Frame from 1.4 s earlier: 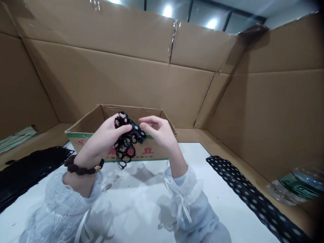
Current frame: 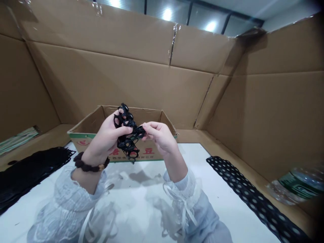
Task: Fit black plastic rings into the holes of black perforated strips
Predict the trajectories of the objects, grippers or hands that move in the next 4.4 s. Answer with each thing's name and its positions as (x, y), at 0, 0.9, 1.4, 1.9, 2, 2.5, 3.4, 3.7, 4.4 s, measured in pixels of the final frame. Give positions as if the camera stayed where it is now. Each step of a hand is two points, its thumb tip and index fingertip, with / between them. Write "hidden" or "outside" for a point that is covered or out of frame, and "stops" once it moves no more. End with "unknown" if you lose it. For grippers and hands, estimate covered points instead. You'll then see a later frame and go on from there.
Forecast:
black open-mesh perforated strip: (128, 133) (126, 140) (127, 137) (126, 143) (127, 145) (130, 142) (128, 142) (119, 142) (127, 138)
left hand: (134, 128)/(128, 121) (135, 129)/(131, 127) (135, 132)/(137, 130) (138, 129)/(141, 129) (140, 131)/(140, 134) (136, 127)/(135, 132) (138, 128)/(138, 128) (129, 126)/(132, 127) (133, 126)/(132, 124)
right hand: (141, 125)/(141, 130) (157, 114)/(154, 121) (142, 124)/(139, 121) (134, 132)/(132, 124) (135, 130)/(134, 127) (162, 112)/(157, 117) (140, 123)/(139, 126) (165, 117)/(161, 118) (135, 129)/(136, 131)

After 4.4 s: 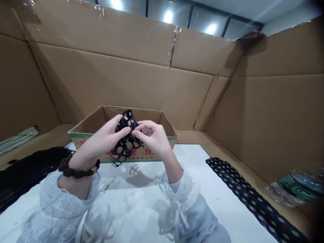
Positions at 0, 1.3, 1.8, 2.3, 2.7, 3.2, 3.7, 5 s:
black open-mesh perforated strip: (127, 138) (122, 138) (119, 144) (123, 139) (113, 130) (137, 154) (133, 150) (139, 155)
left hand: (133, 127)/(132, 125) (135, 130)/(135, 129) (128, 137)/(128, 133) (132, 132)/(132, 129) (109, 112)/(117, 116) (136, 130)/(141, 120) (118, 117)/(121, 121) (136, 127)/(136, 126)
right hand: (134, 130)/(136, 132) (137, 126)/(136, 125) (139, 127)/(140, 132) (140, 132)/(137, 118) (155, 117)/(153, 119) (137, 131)/(143, 120) (142, 134)/(141, 124) (138, 132)/(146, 129)

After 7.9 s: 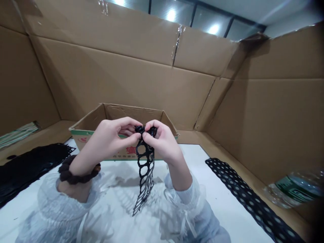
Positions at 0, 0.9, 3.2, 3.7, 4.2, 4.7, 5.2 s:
black open-mesh perforated strip: (145, 162) (154, 157) hidden hidden hidden hidden hidden
black ring-filled perforated strip: (248, 196) (248, 196) (248, 196) (245, 192) (246, 192) (216, 189) (156, 206)
left hand: (141, 137)/(142, 129) (123, 108)/(122, 105) (18, 143)/(17, 143) unknown
right hand: (143, 135)/(147, 131) (153, 132)/(154, 129) (119, 179)/(118, 173) (262, 203)/(274, 208) (269, 208)/(290, 215) (212, 190)/(218, 176) (175, 188)/(177, 183)

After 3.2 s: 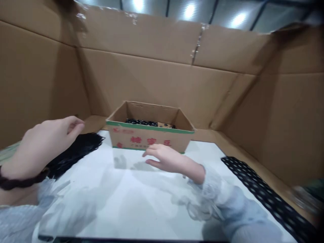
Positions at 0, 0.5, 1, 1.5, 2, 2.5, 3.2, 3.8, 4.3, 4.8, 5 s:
black ring-filled perforated strip: (261, 190) (265, 191) (266, 191) (235, 173) (178, 185) (167, 181) (167, 181) (172, 178) stops
white pen-shaped tool: hidden (186, 166) (186, 166) (186, 166) (186, 166) (185, 162) (188, 163) (194, 165) (169, 157) (167, 165) (164, 168)
right hand: (148, 160)/(145, 157) (284, 204)/(300, 211) (293, 209)/(319, 219) (229, 178)/(237, 167) (192, 177)/(193, 174) (182, 164)/(185, 164) (191, 164)/(188, 168) (197, 172)/(195, 172) (169, 155)/(165, 157) (164, 163)/(167, 164) (161, 166)/(163, 167)

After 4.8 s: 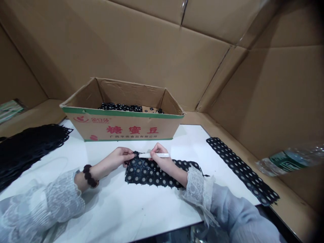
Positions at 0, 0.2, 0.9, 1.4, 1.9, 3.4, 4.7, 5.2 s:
black ring-filled perforated strip: (159, 172) (159, 172) (159, 172) (159, 172) (159, 169) (159, 168) (163, 168) (164, 168)
white pen-shaped tool: (153, 155) (150, 159) (153, 158) (147, 161) (149, 163) (145, 166) (150, 161) (151, 160)
left hand: (139, 156)/(135, 160) (139, 156)/(134, 159) (136, 162)/(133, 153) (135, 161)/(131, 152) (132, 162)/(132, 148) (125, 169)/(132, 151) (135, 159)/(142, 155) (127, 145)/(127, 145)
right hand: (150, 153)/(154, 153) (147, 157)/(150, 157) (150, 156)/(154, 153) (147, 160)/(147, 157) (145, 161)/(145, 160) (139, 165)/(142, 164) (144, 161)/(141, 159) (145, 160)/(144, 161)

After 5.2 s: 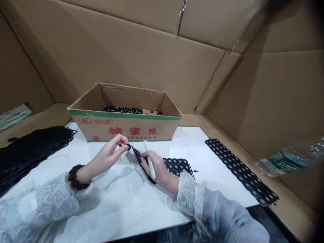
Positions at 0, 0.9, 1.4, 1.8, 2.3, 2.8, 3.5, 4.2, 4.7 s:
black ring-filled perforated strip: (162, 167) (163, 167) (163, 166) (164, 167) (164, 167) (164, 167) (164, 169) (152, 173) (151, 173)
left hand: (127, 145)/(127, 145) (134, 162)/(137, 159) (132, 155)/(133, 153) (134, 160)/(138, 156) (130, 148)/(132, 146) (134, 158)/(141, 154) unknown
right hand: (144, 160)/(143, 160) (144, 167)/(143, 165) (145, 165)/(140, 161) (143, 165)/(144, 161) (144, 166)/(137, 163) (146, 163)/(142, 164) (145, 159)/(148, 157) (147, 154)/(148, 148) (141, 156)/(146, 158)

